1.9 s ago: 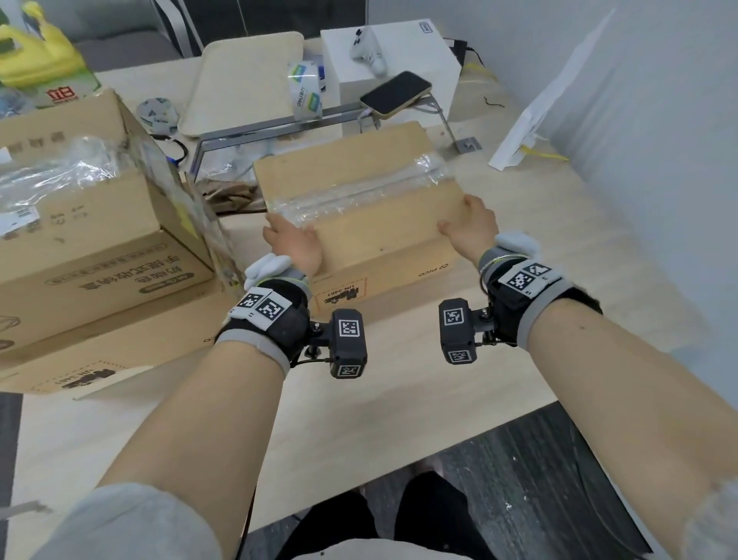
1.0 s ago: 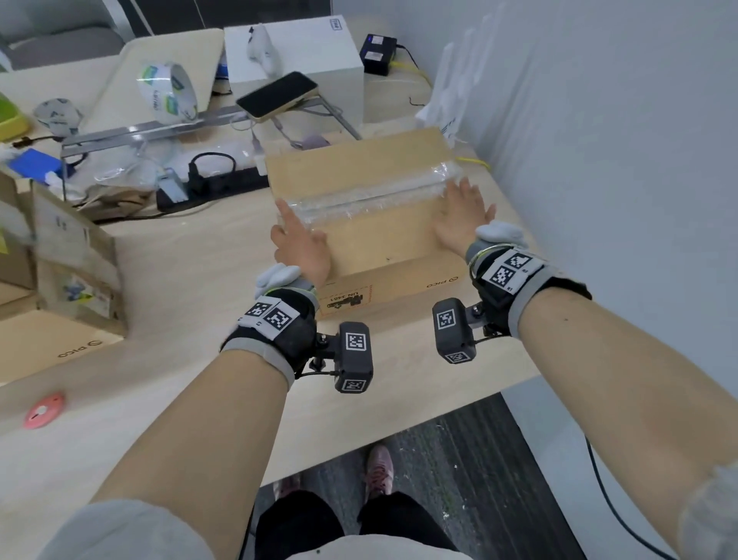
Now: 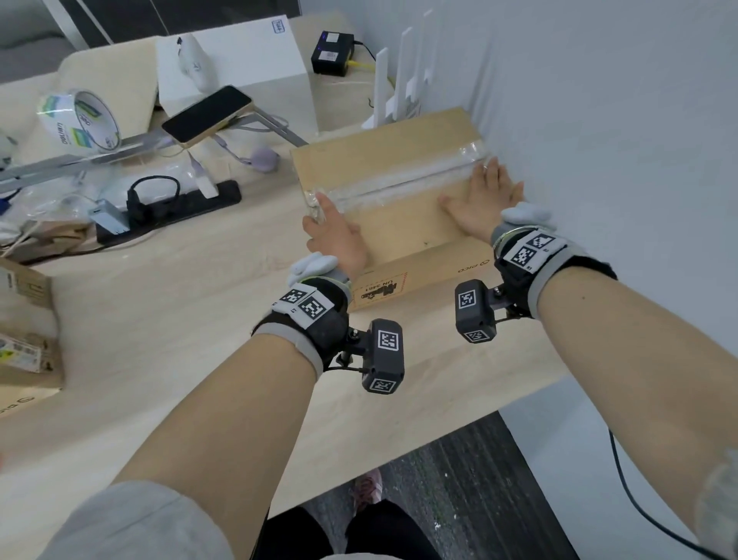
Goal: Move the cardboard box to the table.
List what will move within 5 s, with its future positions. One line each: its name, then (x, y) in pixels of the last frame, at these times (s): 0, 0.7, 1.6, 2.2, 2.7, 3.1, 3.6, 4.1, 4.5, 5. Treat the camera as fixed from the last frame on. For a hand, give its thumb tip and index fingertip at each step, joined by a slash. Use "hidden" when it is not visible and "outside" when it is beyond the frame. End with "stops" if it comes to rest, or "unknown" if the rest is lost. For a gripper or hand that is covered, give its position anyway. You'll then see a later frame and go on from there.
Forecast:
taped PICO cardboard box: (398, 206) (425, 196) (412, 184) stops
taped cardboard box with white label: outside outside outside outside outside outside (32, 359) (113, 417) (107, 427) (78, 453)
left hand: (344, 227)/(316, 194) (250, 240)/(209, 229) outside outside outside outside outside outside outside outside
right hand: (442, 196)/(482, 163) (354, 203)/(378, 165) outside outside outside outside (61, 506)/(100, 461) (147, 503)/(167, 469) (163, 474)/(190, 430) (27, 443)/(68, 387)

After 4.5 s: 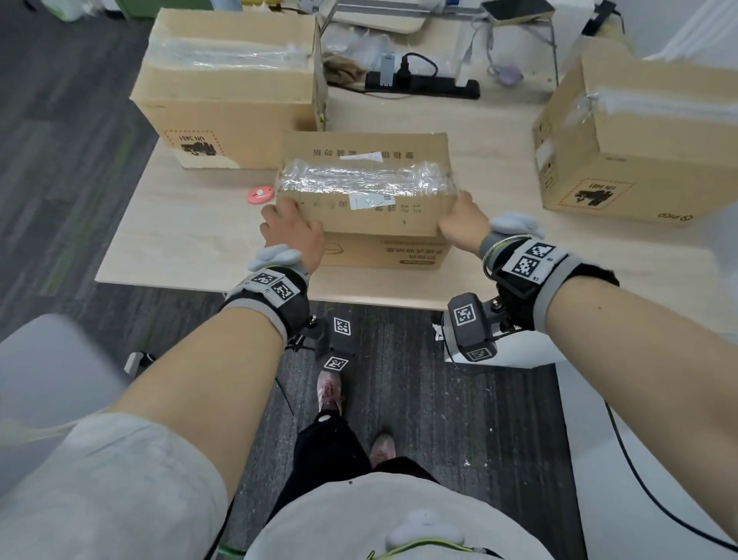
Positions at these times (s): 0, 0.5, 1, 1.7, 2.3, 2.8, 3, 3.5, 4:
taped PICO cardboard box: (233, 87) (233, 87) (233, 87) (240, 76) outside outside outside (689, 9) (704, 55)
left hand: (304, 221)/(290, 212) (238, 155)/(227, 145) (179, 85)/(148, 79) (177, 68)/(145, 77) outside outside outside outside (736, 37)/(682, 21)
right hand: (442, 217)/(455, 205) (382, 151)/(408, 134) (301, 95)/(326, 89) (311, 84)/(322, 90) outside outside outside outside outside

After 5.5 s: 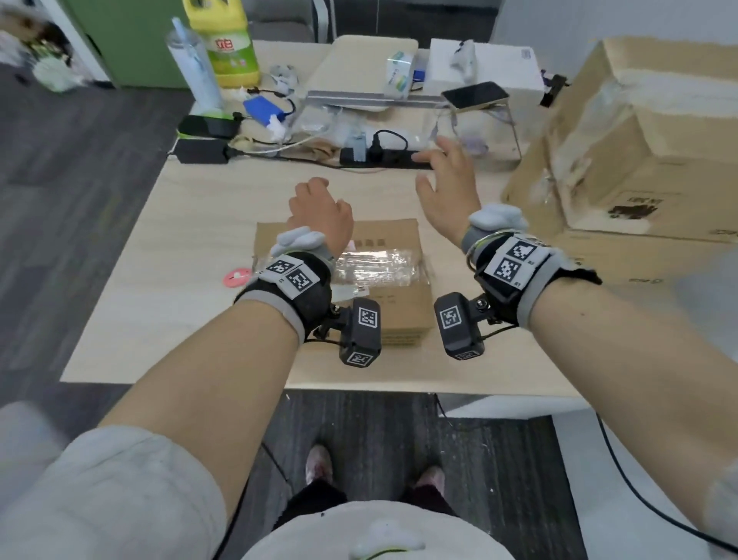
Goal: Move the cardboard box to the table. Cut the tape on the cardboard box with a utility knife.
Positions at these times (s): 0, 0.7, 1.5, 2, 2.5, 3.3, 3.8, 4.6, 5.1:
taped cardboard box with white label: (352, 277) (327, 276) (336, 275) (334, 259) (315, 256) (307, 263) (312, 262) (313, 253) (317, 256)
small pink utility knife: (238, 277) (238, 277) (247, 303) (276, 209) (292, 234) (288, 221) (294, 213) (279, 187) (280, 189)
left hand: (334, 201)/(321, 186) (227, 278)/(218, 259) (248, 292)/(234, 307) (275, 204)/(276, 215) (290, 226)/(293, 224) (278, 221)/(265, 196) (279, 243)/(258, 217) (279, 226)/(266, 208) (276, 215)/(261, 208)
right hand: (419, 176)/(414, 160) (309, 263)/(323, 232) (326, 256)/(349, 225) (326, 241)/(355, 218) (316, 247)/(338, 231) (281, 212)/(282, 218) (292, 211)/(291, 216) (267, 186)/(268, 184) (264, 191)/(273, 193)

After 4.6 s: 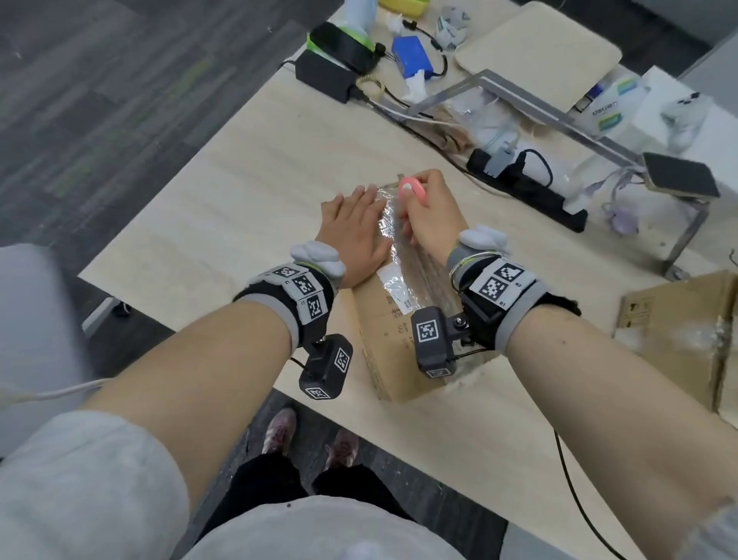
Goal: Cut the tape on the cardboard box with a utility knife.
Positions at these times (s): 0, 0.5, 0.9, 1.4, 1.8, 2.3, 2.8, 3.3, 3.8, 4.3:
small pink utility knife: (413, 191) (412, 191) (403, 187) (397, 187) (394, 190) (398, 200) (403, 212) (418, 220) (399, 192) (397, 195)
left hand: (389, 236)/(381, 201) (390, 218)/(374, 196) (388, 216)/(375, 197) (388, 212)/(375, 199) (386, 212)/(374, 202) (385, 213)/(373, 201) (389, 215)/(373, 201) (386, 222)/(372, 207) (385, 229)/(378, 203) (383, 229)/(378, 201)
right hand: (401, 185)/(403, 182) (394, 188)/(401, 190) (396, 185)/(404, 182) (390, 187)/(400, 183) (388, 189)/(400, 184) (394, 200)/(402, 195) (400, 213)/(406, 206) (410, 221)/(417, 221) (395, 190)/(406, 186) (391, 195)/(402, 193)

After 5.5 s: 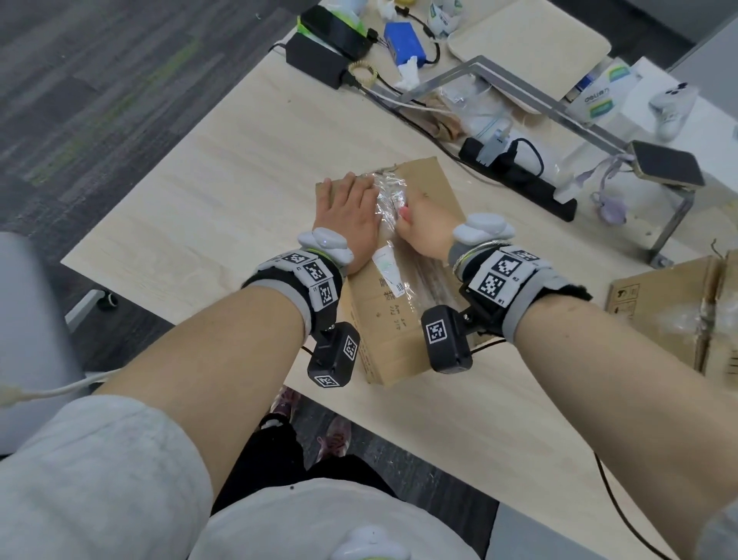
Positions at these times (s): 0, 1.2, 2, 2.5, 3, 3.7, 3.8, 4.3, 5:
taped cardboard box with white label: (406, 269) (407, 268) (406, 252) (405, 247) (405, 242) stops
small pink utility knife: (405, 214) (396, 194) (409, 193) (411, 195) (414, 201) (418, 205) (420, 207) (422, 213) (425, 224)
left hand: (379, 214)/(370, 193) (379, 209)/(377, 192) (400, 225)/(394, 190) (401, 218)/(393, 185) (402, 213)/(394, 181) (410, 228)/(401, 196) (414, 225)/(399, 199) (410, 228)/(401, 196) (406, 232)/(398, 203)
right hand: (401, 214)/(407, 205) (394, 196)/(401, 187) (408, 196)/(415, 188) (412, 194)/(422, 185) (415, 200)/(425, 190) (415, 206)/(427, 198) (418, 207)/(429, 198) (422, 218)/(429, 208) (425, 229)/(440, 208)

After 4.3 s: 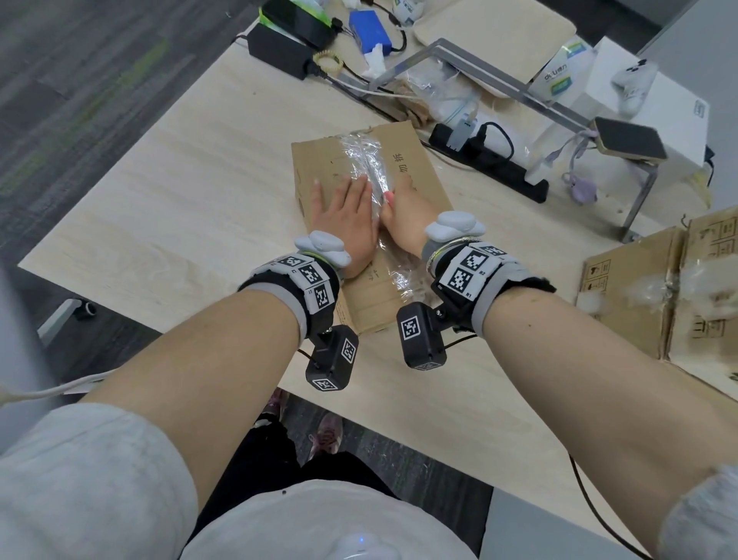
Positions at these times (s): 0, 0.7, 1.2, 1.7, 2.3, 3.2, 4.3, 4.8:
taped cardboard box with white label: (376, 225) (375, 224) (376, 224) (378, 220) (382, 212) (381, 202) stops
small pink utility knife: (389, 197) (393, 209) (392, 213) (395, 214) (399, 209) (405, 210) (413, 228) (421, 241)
left hand: (376, 212)/(366, 181) (372, 216)/(364, 188) (381, 231)/(373, 196) (382, 227)/(372, 192) (389, 231)/(384, 196) (392, 221)/(386, 189) (402, 246)/(396, 212) (402, 248)/(394, 213)
right hand: (389, 202)/(396, 192) (393, 213)/(407, 192) (396, 217)/(404, 200) (395, 219)/(402, 207) (394, 207)/(406, 196) (408, 210)/(413, 202) (414, 230)/(420, 221) (425, 237)/(431, 228)

